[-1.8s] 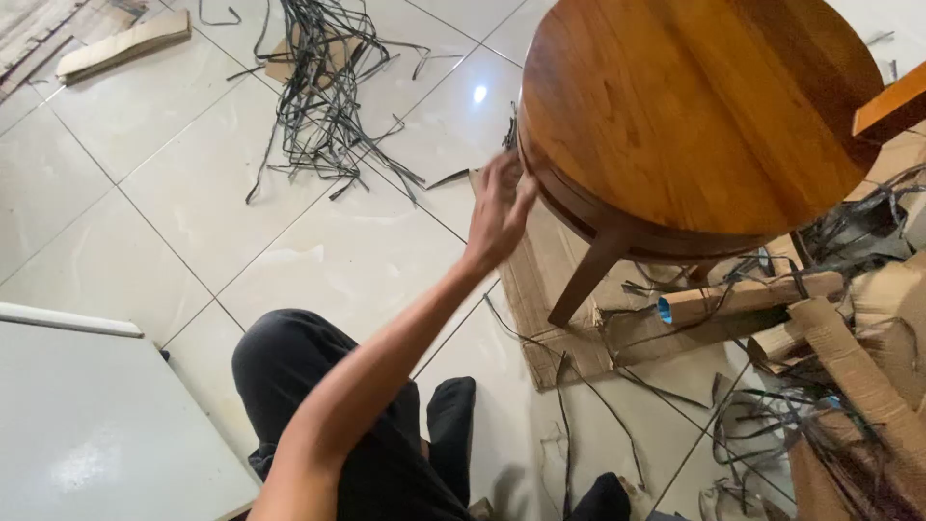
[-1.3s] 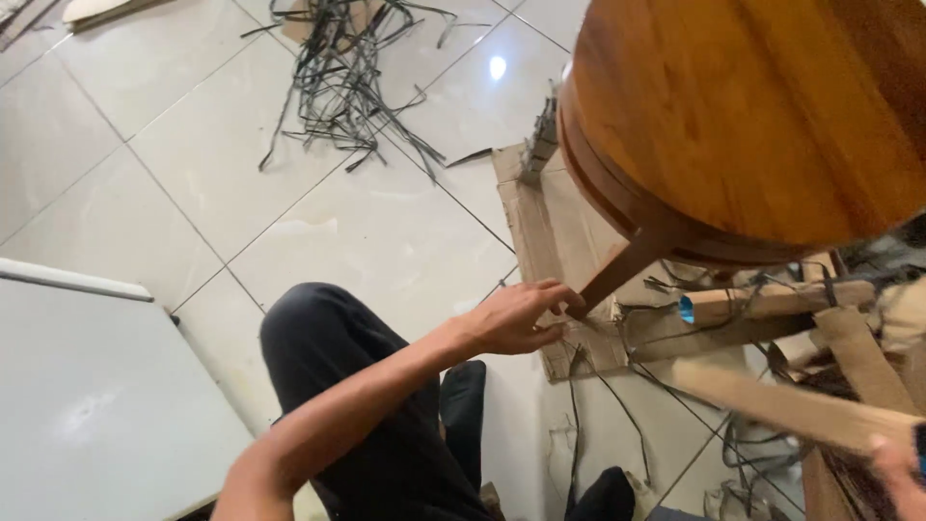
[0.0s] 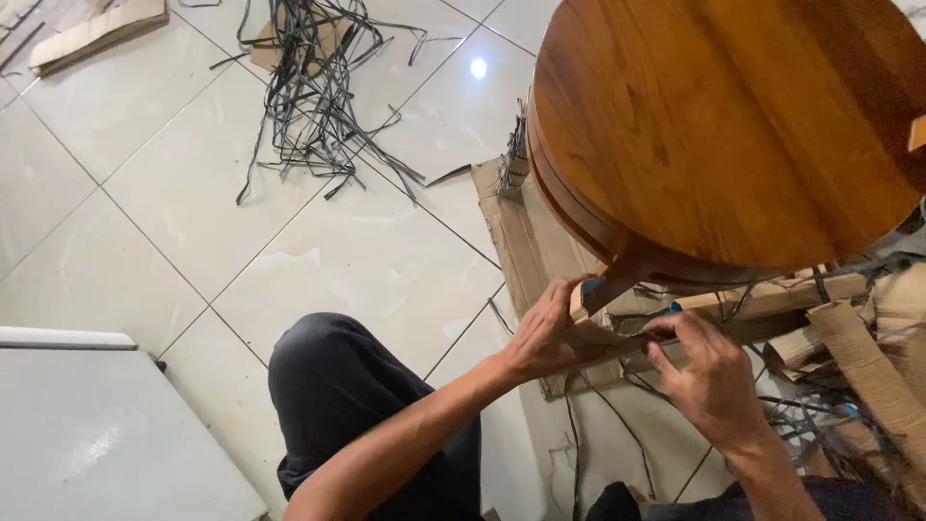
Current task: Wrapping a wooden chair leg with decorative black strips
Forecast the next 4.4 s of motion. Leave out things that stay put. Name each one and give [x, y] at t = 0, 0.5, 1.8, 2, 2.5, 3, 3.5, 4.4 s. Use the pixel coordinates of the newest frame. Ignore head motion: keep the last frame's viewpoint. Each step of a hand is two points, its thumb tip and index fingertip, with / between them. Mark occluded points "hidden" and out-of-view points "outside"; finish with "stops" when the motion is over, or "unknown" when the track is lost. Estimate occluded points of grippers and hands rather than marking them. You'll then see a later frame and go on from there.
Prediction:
folded brown cardboard sleeve: [596, 330] [590, 320] [608, 315] [614, 304] stops
left hand: [609, 350]/[590, 276] [608, 328]/[565, 256] [631, 308]/[612, 253] [623, 304]/[612, 246] [619, 314]/[609, 262] [635, 307]/[609, 259] [634, 306]/[607, 250] [631, 305]/[598, 244]
right hand: [653, 351]/[655, 329] [650, 331]/[648, 313] [631, 352]/[668, 305] [604, 330]/[637, 295] [606, 313]/[615, 307] [613, 304]/[607, 294] [640, 306]/[634, 306] [593, 307]/[592, 281]

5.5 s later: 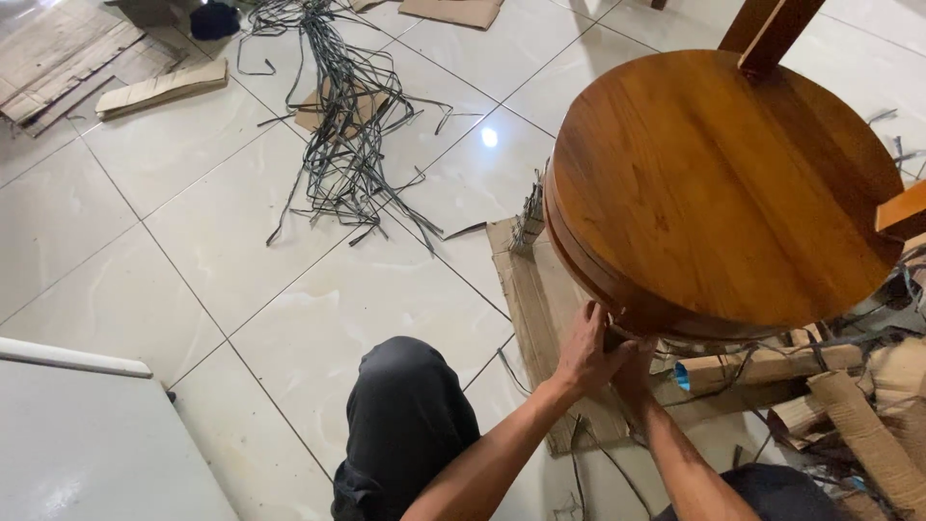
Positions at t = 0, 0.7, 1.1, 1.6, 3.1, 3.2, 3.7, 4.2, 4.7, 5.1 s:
folded brown cardboard sleeve: [613, 339] [612, 337] [606, 337] [600, 340] [600, 353] [607, 346] [614, 336] stops
left hand: [632, 347]/[616, 301] [630, 343]/[612, 307] [632, 343]/[610, 302] [593, 342]/[574, 315] [615, 370]/[592, 340] [625, 356]/[608, 327] [621, 351]/[620, 334] [616, 347]/[621, 304] [616, 345]/[615, 318] [616, 345]/[616, 311]
right hand: [633, 330]/[610, 313] [617, 332]/[608, 312] [606, 332]/[606, 309] [588, 327]/[586, 328] [599, 329]/[612, 322] [597, 329]/[613, 327] [594, 329]/[620, 315] [597, 332]/[622, 312] [602, 336]/[619, 347] [604, 333]/[619, 353]

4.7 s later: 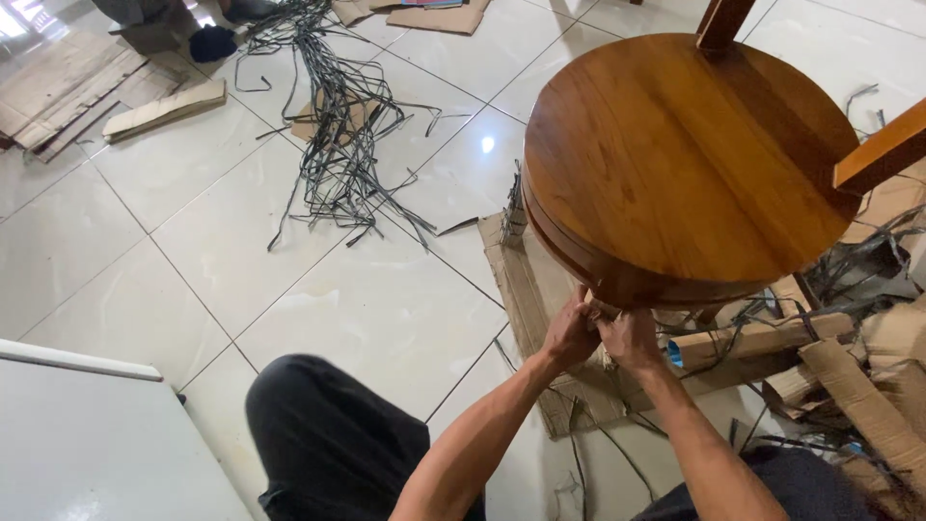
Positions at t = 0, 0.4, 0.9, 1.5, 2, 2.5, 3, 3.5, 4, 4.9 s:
folded brown cardboard sleeve: [600, 316] [599, 317] [600, 320] [602, 317] [594, 308] [587, 314] stops
black plastic strip: [579, 463] [579, 463] [579, 463] [579, 463] [579, 463] [579, 463] [579, 463] [579, 463] [579, 463] [590, 414]
left hand: [600, 323]/[598, 297] [601, 323]/[599, 290] [604, 330]/[599, 294] [601, 326]/[589, 288] [596, 322]/[588, 286] [592, 331]/[579, 279] [621, 322]/[589, 278] stops
right hand: [587, 315]/[604, 325] [588, 311]/[604, 330] [585, 311]/[605, 334] [594, 316]/[603, 307] [585, 307]/[596, 308] [590, 311]/[609, 296] [634, 378]/[637, 379] [627, 393]/[641, 393] [657, 399]/[696, 392] [618, 368]/[610, 371]

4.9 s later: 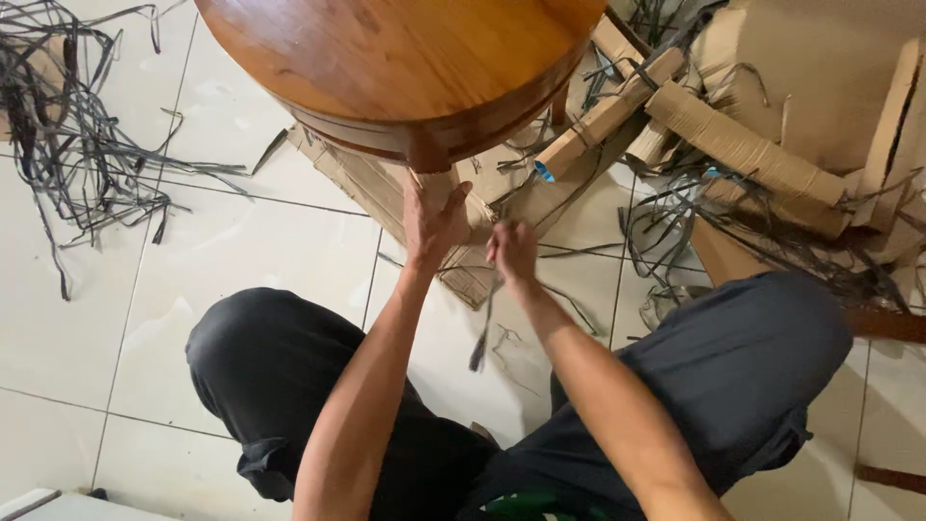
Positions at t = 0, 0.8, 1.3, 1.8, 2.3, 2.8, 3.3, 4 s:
black plastic strip: [495, 282] [515, 239] [489, 236] [493, 225] [424, 198] [413, 223] [399, 231] [393, 257]
left hand: [472, 181]/[428, 154] [465, 183]/[405, 160] [460, 188]/[420, 151] [404, 154]/[406, 145] [376, 197]/[398, 190] [399, 216]/[410, 217] [420, 225]/[425, 217] [423, 236]/[426, 233]
right hand: [503, 224]/[498, 231] [465, 160]/[459, 161] [426, 193]/[432, 157] [424, 188]/[434, 159] [456, 195]/[463, 201] [460, 231]/[451, 227] [433, 246]/[422, 237] [443, 216]/[424, 209]

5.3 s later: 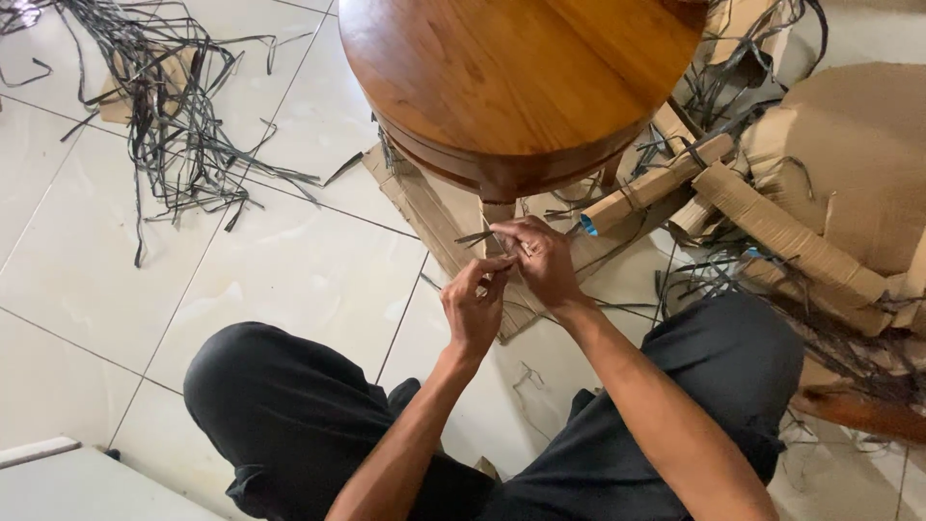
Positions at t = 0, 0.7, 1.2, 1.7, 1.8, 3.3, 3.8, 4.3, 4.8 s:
black plastic strip: [489, 240] [499, 233] [498, 232] [502, 223] [504, 220] [519, 206] [509, 214] [502, 224] [509, 224]
left hand: [508, 266]/[511, 265] [493, 229]/[485, 231] [496, 225]/[500, 246] [460, 224]/[471, 228] [458, 224]/[470, 228] [502, 228]/[498, 226] [499, 230]/[499, 227] [498, 217]/[501, 222] [498, 221]/[500, 224]
right hand: [499, 239]/[489, 233] [506, 253]/[504, 241] [508, 241]/[498, 235] [532, 208]/[526, 222] [543, 204]/[531, 220] [566, 185]/[567, 180] [520, 215]/[525, 223] [507, 234]/[503, 239] [510, 223]/[509, 231]

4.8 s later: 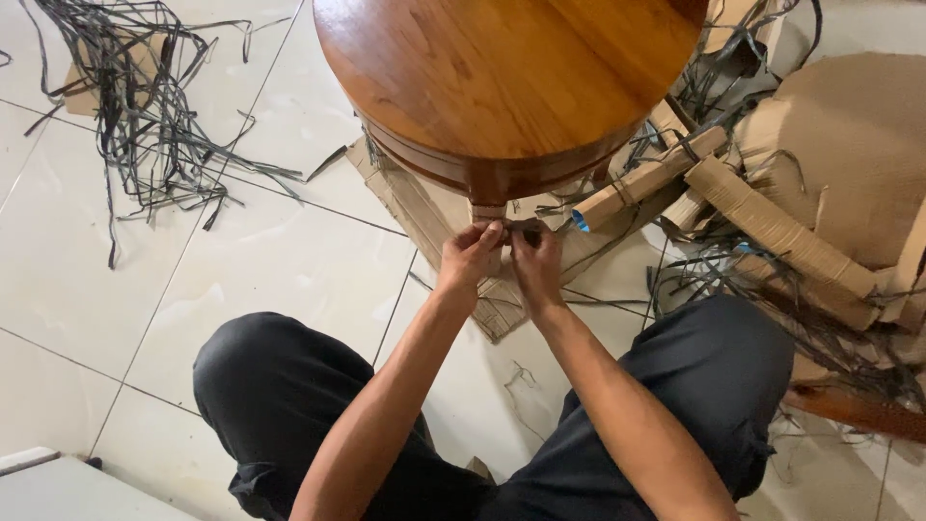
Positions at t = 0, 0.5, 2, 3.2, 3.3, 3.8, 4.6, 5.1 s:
left hand: [494, 224]/[496, 227] [484, 222]/[485, 227] [496, 229]/[487, 224] [476, 228]/[465, 199] [478, 236]/[467, 202] [466, 249]/[462, 222] [462, 292]/[464, 266] [490, 287]/[488, 261]
right hand: [507, 226]/[506, 234] [500, 228]/[499, 247] [510, 217]/[503, 230] [517, 257]/[512, 269] [494, 282]/[495, 286] [571, 248]/[569, 243] [748, 260]/[742, 248] [730, 264]/[725, 260]

